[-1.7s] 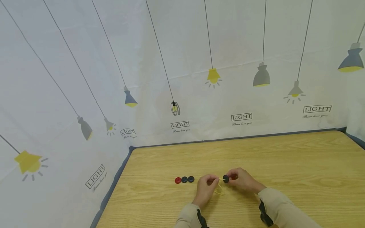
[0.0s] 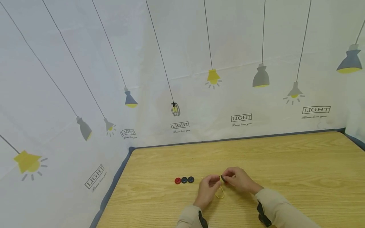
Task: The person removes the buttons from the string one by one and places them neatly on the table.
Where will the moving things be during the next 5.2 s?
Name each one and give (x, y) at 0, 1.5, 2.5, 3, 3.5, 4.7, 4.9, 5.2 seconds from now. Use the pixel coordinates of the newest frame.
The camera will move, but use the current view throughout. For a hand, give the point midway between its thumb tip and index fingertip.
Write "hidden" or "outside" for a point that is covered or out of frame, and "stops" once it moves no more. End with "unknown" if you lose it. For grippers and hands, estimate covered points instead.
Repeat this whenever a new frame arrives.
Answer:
black button: (222, 179) (208, 178) (190, 185) (182, 185) (174, 184) (172, 181) stops
yellow string: (221, 191) (220, 178) (213, 181) (212, 182) (215, 185) stops
left hand: (220, 175) (208, 174) (192, 181) (184, 182) (176, 180) (173, 177) (173, 176) (178, 171)
right hand: (221, 175) (231, 174) (233, 175) stops

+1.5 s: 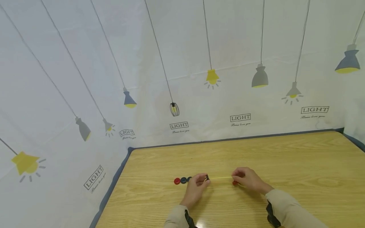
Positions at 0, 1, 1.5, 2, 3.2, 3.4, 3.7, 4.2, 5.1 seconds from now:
black button: (207, 178) (190, 185) (181, 186) (174, 184) (171, 182) stops
yellow string: (220, 178) (213, 181) (211, 182) (215, 185) (215, 185) (215, 185) (215, 185) (216, 186) (205, 186)
left hand: (208, 174) (191, 182) (184, 183) (176, 181) (172, 178) (172, 177) (177, 171) (203, 172) (229, 177)

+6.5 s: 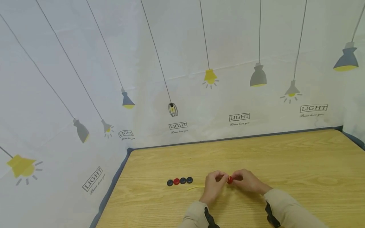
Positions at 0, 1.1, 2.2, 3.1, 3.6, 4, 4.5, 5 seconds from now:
red button: (230, 180) (227, 180) (206, 181) (187, 185) (180, 185) (165, 182) stops
yellow string: (202, 187) (202, 187) (222, 180) (222, 182) (227, 186) stops
left hand: (226, 172) (228, 175) (208, 176) (192, 182) (184, 182) (169, 179) stops
right hand: (228, 178) (226, 175) (239, 176) (249, 176) (252, 176) (255, 177) stops

